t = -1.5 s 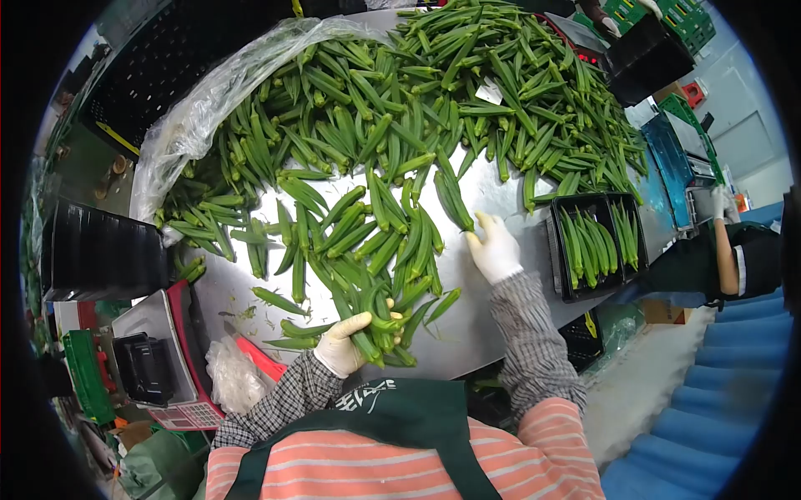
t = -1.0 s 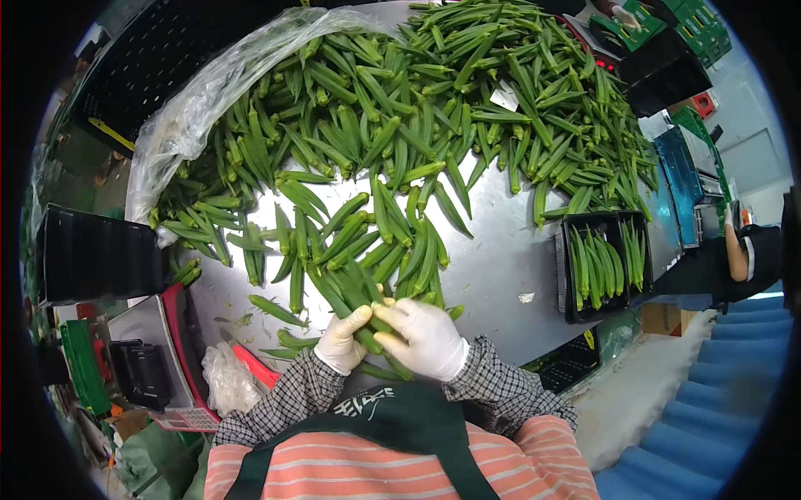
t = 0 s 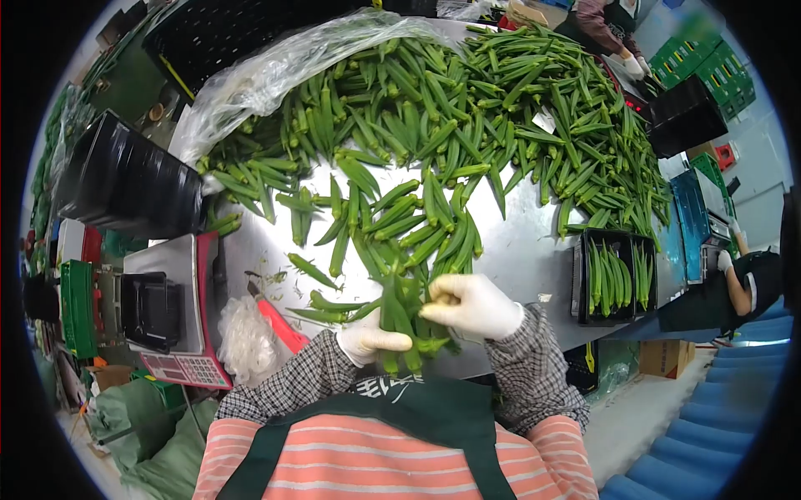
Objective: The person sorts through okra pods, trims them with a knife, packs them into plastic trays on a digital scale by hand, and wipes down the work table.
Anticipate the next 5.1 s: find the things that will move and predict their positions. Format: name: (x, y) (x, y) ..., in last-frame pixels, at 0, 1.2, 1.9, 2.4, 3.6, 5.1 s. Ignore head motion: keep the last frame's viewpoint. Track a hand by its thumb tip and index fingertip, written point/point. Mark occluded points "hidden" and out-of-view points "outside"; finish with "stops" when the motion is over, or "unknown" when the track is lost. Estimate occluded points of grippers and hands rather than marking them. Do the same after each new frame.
bunch of green okra: (402, 322) (152, 303) stops
bunch of green okra: hidden hidden (388, 308) (373, 298) (346, 338) (336, 345)
left hand: (409, 342)/(432, 308) (97, 344)/(106, 330) (295, 367)/(307, 360) (304, 353)/(319, 341) (329, 339)/(344, 331) (330, 345)/(350, 326)
right hand: (428, 313)/(433, 305) (427, 329)/(423, 321) (396, 321)/(382, 299) (362, 322)/(357, 300) (347, 346)/(337, 334) (455, 332)/(452, 316)

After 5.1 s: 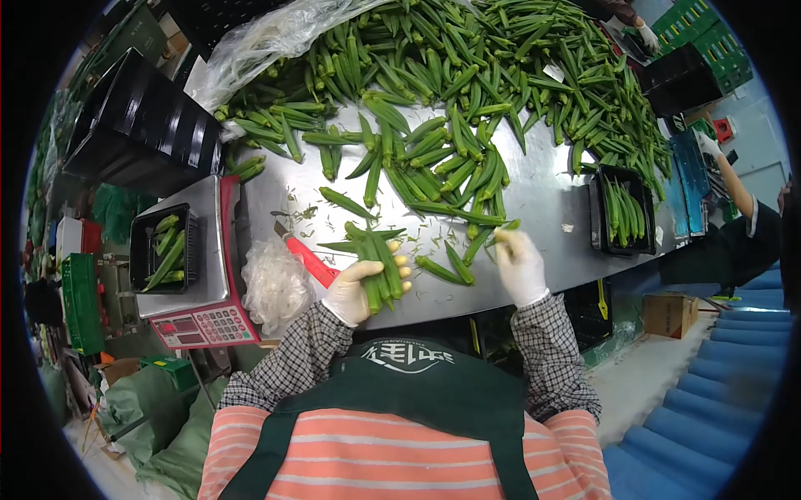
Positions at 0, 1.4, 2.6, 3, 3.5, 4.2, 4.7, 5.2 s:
bunch of green okra: (378, 271) (428, 270) (165, 253) (169, 260) stops
left hand: (379, 263)/(395, 246) (419, 275)/(432, 246) (129, 253)/(137, 245) (91, 323)/(92, 307) (147, 301)/(139, 290) (124, 303)/(116, 300) (128, 304)/(122, 300) (143, 286)/(141, 279)
right hand: (497, 248)/(495, 232) (461, 270)/(446, 270) (354, 271)/(346, 264) (357, 255)/(351, 248) (241, 226)/(238, 213) (148, 210)/(153, 203) (210, 185)/(215, 174) (292, 223)/(294, 213)

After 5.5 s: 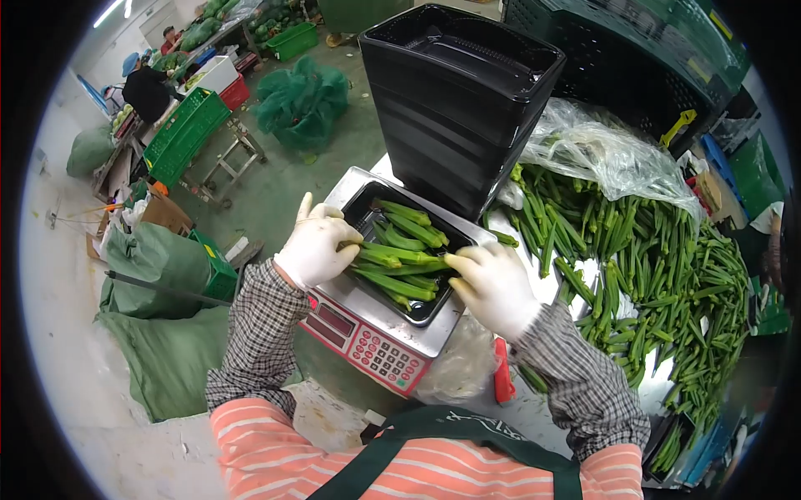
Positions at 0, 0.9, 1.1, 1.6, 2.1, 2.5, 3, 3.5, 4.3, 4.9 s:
long green okra pod: (423, 266) (518, 381) (573, 457) hidden hidden hidden hidden hidden hidden hidden
green okra pod: hidden hidden (574, 402) (575, 396) (528, 418) (404, 271) (388, 278) hidden hidden hidden
long green okra pod: hidden hidden (563, 352) (563, 352) (576, 343) (584, 337) (433, 271) (396, 276) (388, 272) (573, 497)
left hand: (351, 253)/(355, 241) (483, 370)/(492, 363) (537, 391)/(544, 367) (514, 413)/(521, 402) (506, 398)/(516, 378) (375, 249)/(363, 232) (289, 348)/(289, 333) (256, 364)/(255, 352) (277, 370)/(275, 360) (477, 391)/(487, 379)
right hand: (459, 280)/(455, 263) (546, 406)/(550, 392) (583, 481)/(588, 468) (563, 382)/(567, 375) (529, 409)/(536, 392) (572, 353)/(592, 338) (475, 315)/(474, 294) (505, 331)/(503, 321) (410, 297)/(416, 277) (591, 449)/(593, 441)

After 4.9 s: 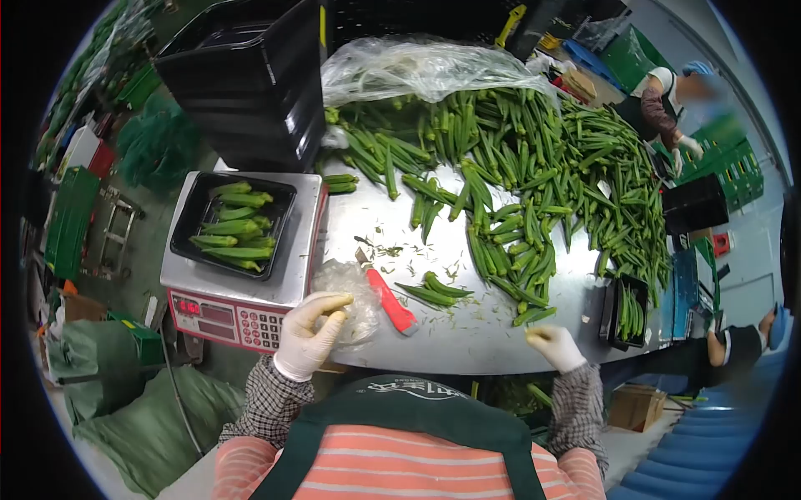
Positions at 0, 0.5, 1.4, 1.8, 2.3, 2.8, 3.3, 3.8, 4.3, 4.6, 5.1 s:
black plastic tray: (234, 225) (234, 225) (234, 225) (234, 225) (234, 225) (234, 225) (234, 225) (232, 225) (404, 258) (609, 301) (637, 312)
black plastic tray: hidden hidden hidden hidden hidden hidden hidden hidden hidden (270, 18) (223, 31)
bunch of green okra: (233, 240) (233, 240) (233, 240) (233, 240) (233, 240) (233, 240) (233, 240) (233, 240) (400, 275) (605, 305) (635, 313)
green okra pod: hidden hidden (478, 255) (479, 254) (461, 272) (338, 280) (223, 242) (223, 242) hidden hidden hidden
left hand: (342, 318)/(346, 303) (326, 329)/(329, 320) (353, 327)/(359, 316) (362, 329)/(366, 318) (372, 325)/(377, 314) (341, 284)/(337, 263) (123, 290)/(115, 278) (135, 366)/(130, 354) (203, 228)/(201, 203) (280, 49)/(266, 16) (230, 38)/(221, 43)
right hand: (529, 341)/(527, 333) (466, 292)/(467, 286) (529, 339)/(531, 338) (483, 276)/(491, 272) (503, 273)/(493, 274) (371, 297)/(362, 261) (376, 282)/(371, 260) (268, 256)/(292, 254) (464, 288)/(457, 294) (614, 345)/(611, 354) (639, 333)/(629, 339)

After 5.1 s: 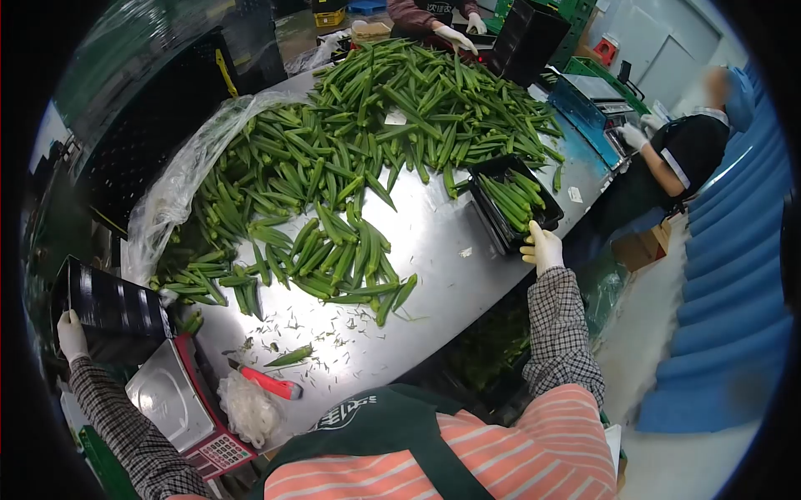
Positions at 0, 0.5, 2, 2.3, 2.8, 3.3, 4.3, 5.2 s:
black plastic tray: (65, 306) (63, 388) (169, 408) stops
bunch of green okra: hidden hidden (296, 332) (326, 339) (315, 347) (307, 335) (300, 307) (278, 324)
green okra pod: hidden hidden (342, 297) (342, 297) (338, 300) (328, 314) hidden hidden
long green okra pod: hidden hidden hidden hidden hidden hidden (314, 261) (269, 311)
left hand: (70, 309)/(71, 311) (84, 405)/(82, 413) (304, 336)/(310, 330) (335, 338)/(340, 332) (316, 343)/(327, 333) (307, 334)/(317, 325) (298, 306)/(311, 296) (280, 321)/(290, 309)
right hand: (532, 221)/(529, 233) (467, 268)/(466, 266) (392, 288)/(387, 279) (348, 345)/(344, 331) (357, 295)/(356, 309) (349, 314)/(349, 317) (346, 254)/(340, 246) (288, 303)/(270, 298)

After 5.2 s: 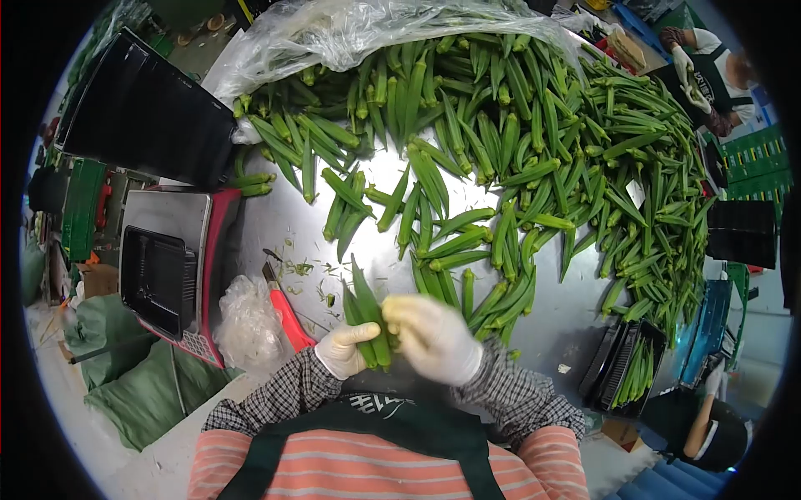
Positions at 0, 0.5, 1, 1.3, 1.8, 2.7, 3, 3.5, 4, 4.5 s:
bunch of green okra: (365, 320) (344, 304) (367, 328) (377, 360) (395, 381) (356, 368) (366, 365) (360, 381) (351, 367) (203, 356)
long green okra pod: (369, 306) (346, 294) hidden hidden hidden hidden hidden hidden hidden hidden
green okra pod: (429, 182) (432, 176) (417, 298) (425, 379) (501, 456) hidden hidden hidden hidden hidden
green okra pod: hidden hidden hidden hidden (452, 336) (455, 342) (455, 392) hidden hidden hidden
long green okra pod: hidden hidden hidden hidden hidden hidden (434, 311) (430, 302) (432, 329) (396, 321)
left hand: (373, 325)/(392, 311) (352, 311)/(367, 296) (363, 320)/(404, 314) (370, 367)/(417, 355) (401, 408)/(422, 369) (360, 382)/(378, 354) (368, 377)/(388, 352) (358, 397)/(382, 370) (339, 376)/(374, 352) (195, 376)/(222, 318)
right hand: (404, 329)/(389, 310) (445, 202)/(453, 175) (450, 308)/(444, 283) (454, 358)/(451, 351) (525, 438)/(516, 429) (475, 341)/(471, 339) (490, 373)/(476, 371) (434, 318)/(444, 304) (470, 354)/(441, 366) (423, 359)/(428, 349)

